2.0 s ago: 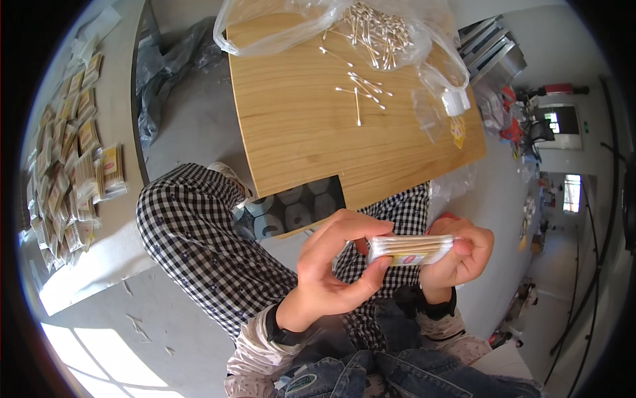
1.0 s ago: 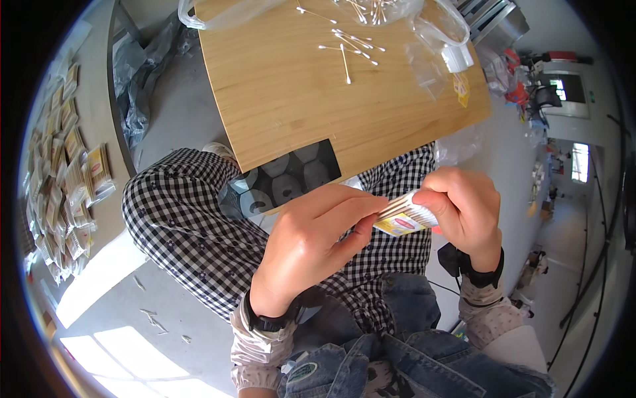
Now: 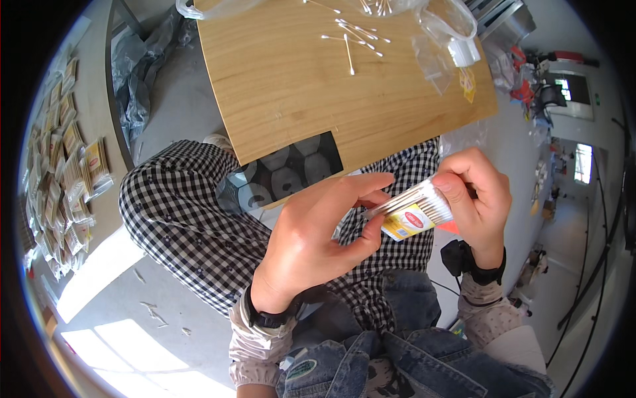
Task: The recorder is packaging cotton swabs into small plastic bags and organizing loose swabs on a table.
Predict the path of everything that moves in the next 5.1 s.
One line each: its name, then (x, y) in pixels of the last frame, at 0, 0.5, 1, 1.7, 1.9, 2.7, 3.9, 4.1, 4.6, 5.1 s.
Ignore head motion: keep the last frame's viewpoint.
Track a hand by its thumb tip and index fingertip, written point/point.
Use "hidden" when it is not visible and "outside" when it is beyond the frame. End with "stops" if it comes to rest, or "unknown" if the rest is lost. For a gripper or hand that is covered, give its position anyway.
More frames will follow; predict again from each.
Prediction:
cotton swab packet with yellow label: (413, 211) (404, 208) (428, 207) (416, 218) (410, 220) (438, 237) (398, 186) (390, 165) (366, 151) (365, 152)
left hand: (370, 217)/(383, 176) (363, 207)/(390, 168) (371, 225)/(381, 170) (408, 236)/(414, 194) (410, 239)/(416, 201) (411, 250)/(405, 224) (356, 182)/(356, 155) (342, 173)/(341, 145) (355, 175)/(355, 148) (349, 158)/(351, 151)
right hand: (428, 176)/(438, 175) (406, 178)/(419, 174) (461, 161)/(460, 167) (449, 190)/(455, 186) (434, 197)/(443, 191) (456, 277)/(469, 230) (426, 216)/(430, 214) (411, 191)/(413, 183) (382, 164)/(389, 144) (381, 160)/(378, 152)

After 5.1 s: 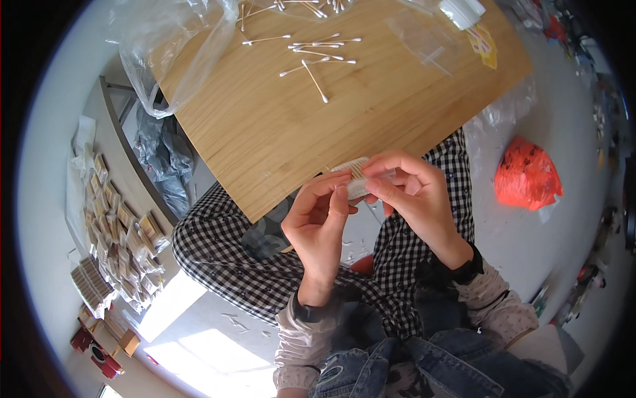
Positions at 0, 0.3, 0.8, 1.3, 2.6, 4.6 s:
cotton swab packet with yellow label: (356, 177) (356, 177) (357, 176) (367, 172) (332, 190) (144, 184)
left hand: (341, 188)/(344, 177) (341, 189)/(343, 174) (333, 190)/(342, 172) (356, 186)/(350, 165) (342, 208)/(321, 192) (211, 215)/(200, 203)
right hand: (371, 183)/(370, 173) (371, 180)/(369, 170) (370, 173)/(368, 166) (383, 171)/(377, 158) (371, 181)/(367, 172) (142, 175)/(145, 174)

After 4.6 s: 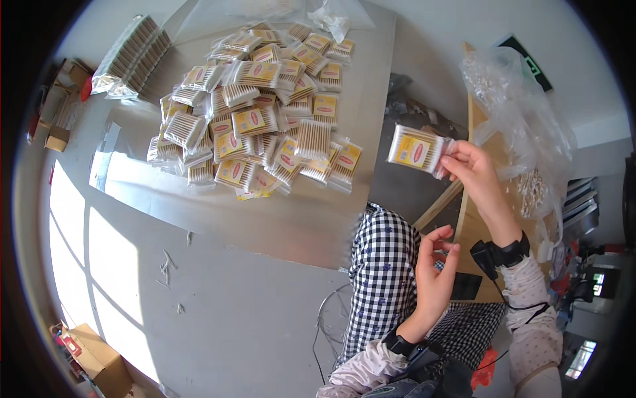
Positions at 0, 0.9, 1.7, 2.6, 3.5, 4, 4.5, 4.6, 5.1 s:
small empty clear plastic bag: hidden hidden (525, 265) (463, 329) (466, 363) (481, 363) (454, 339) (435, 309) (439, 280)
left hand: (456, 246)/(446, 227) (444, 237)/(443, 227) (459, 290)/(463, 287) (446, 327)/(445, 320) (461, 363)/(459, 360) (456, 368)/(483, 351) (439, 327)/(447, 313) (417, 301)/(425, 287) (410, 277)/(437, 255)
right hand: (443, 157)/(437, 156) (528, 249)/(533, 237) (518, 273)/(520, 274) (460, 327)/(473, 322) (465, 346)/(464, 344) (471, 344)/(472, 341) (458, 337)/(458, 329) (465, 333)/(464, 324) (474, 332)/(476, 323)

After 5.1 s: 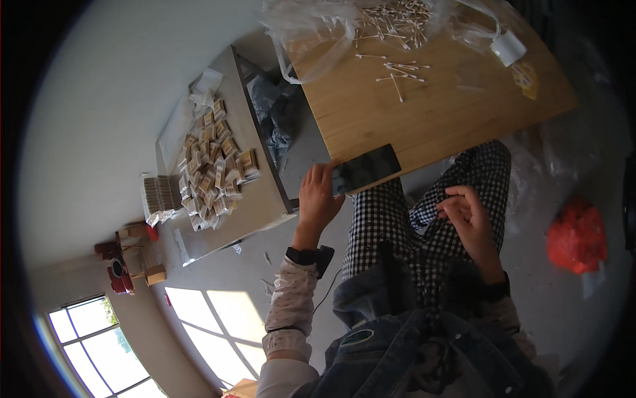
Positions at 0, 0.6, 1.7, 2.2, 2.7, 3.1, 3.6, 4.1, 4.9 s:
small empty clear plastic bag: (337, 181) (348, 181) (300, 166) (304, 165) (328, 177) (338, 188) (350, 190) (326, 190) (326, 190)
bunch of loose cotton swabs: (402, 72) (402, 72) (402, 72) (402, 72) (402, 72) (402, 72) (401, 71) (395, 90) (395, 90)
left hand: (339, 192)/(333, 163) (352, 188)/(350, 151) (322, 179)/(324, 149) (323, 177)/(324, 150) (345, 188)/(345, 157) (354, 196)/(343, 159) (360, 190)/(350, 153) (367, 48)/(354, 38) (388, 50)/(384, 44)
right hand: (447, 204)/(447, 192) (524, 265)/(523, 264) (401, 342)/(391, 336) (394, 365)/(385, 362) (445, 344)/(437, 345) (504, 271)/(500, 273) (404, 83)/(404, 63) (410, 94)/(406, 90) (403, 96)/(402, 91)

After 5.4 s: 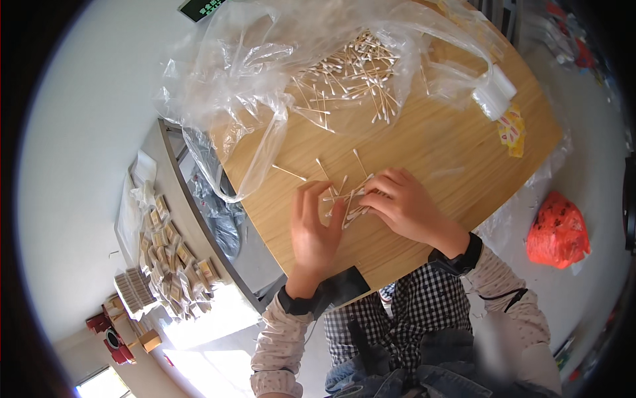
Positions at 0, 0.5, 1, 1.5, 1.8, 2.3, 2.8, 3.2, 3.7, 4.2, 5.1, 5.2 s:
bunch of loose cotton swabs: (351, 201) (358, 198) (361, 203) (371, 196) (368, 196) (358, 210) (350, 192) (360, 213) (360, 212) (352, 215) (358, 216) (358, 216)
left hand: (337, 198)/(328, 186) (342, 175)/(338, 169) (354, 219)/(339, 194) (356, 211)/(355, 203) (345, 217)/(344, 212) (353, 230)/(344, 211) (388, 190)/(344, 157) (401, 211)/(354, 180) (352, 217)/(315, 189) (309, 228)/(290, 201) (336, 241)/(297, 213) (342, 238)/(302, 211)
right hand: (374, 209)/(366, 203) (372, 207)/(366, 195) (380, 205)/(369, 178) (391, 191)/(388, 184) (401, 183)/(401, 179) (375, 198)/(366, 190) (409, 196)/(404, 187) (409, 198)/(404, 191) (414, 190)/(409, 175) (369, 205)/(370, 194) (362, 173)/(366, 170) (364, 173)/(369, 171)

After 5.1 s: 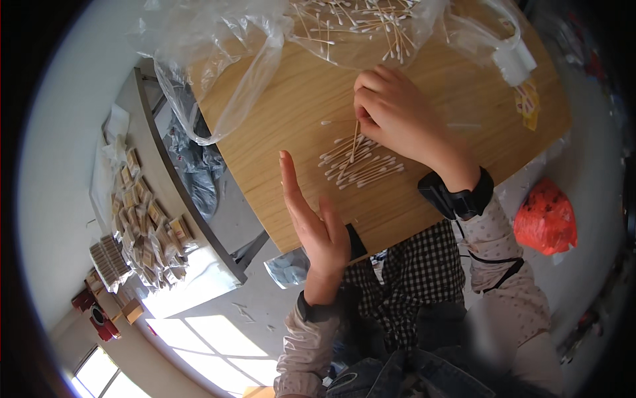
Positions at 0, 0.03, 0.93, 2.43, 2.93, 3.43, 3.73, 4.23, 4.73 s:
bunch of loose cotton swabs: (359, 163) (359, 163) (368, 162) (366, 164) (378, 182) (368, 150) (369, 156) (371, 167) (370, 169)
single cotton swab: (355, 140) (355, 140) (376, 134) (379, 203) hidden hidden hidden hidden hidden
left hand: (331, 192)/(284, 157) (338, 189)/(291, 154) (405, 175)/(349, 131) (391, 220)/(327, 144) (414, 209)/(364, 155) (402, 171)/(351, 119) unknown
right hand: (364, 116)/(369, 113) (366, 117)/(372, 114) (383, 126)/(384, 127) (407, 196)/(411, 196) (423, 167)/(420, 155) (421, 162)/(417, 149) (405, 141)/(405, 140) (409, 204)/(413, 201) (409, 165)/(405, 125)

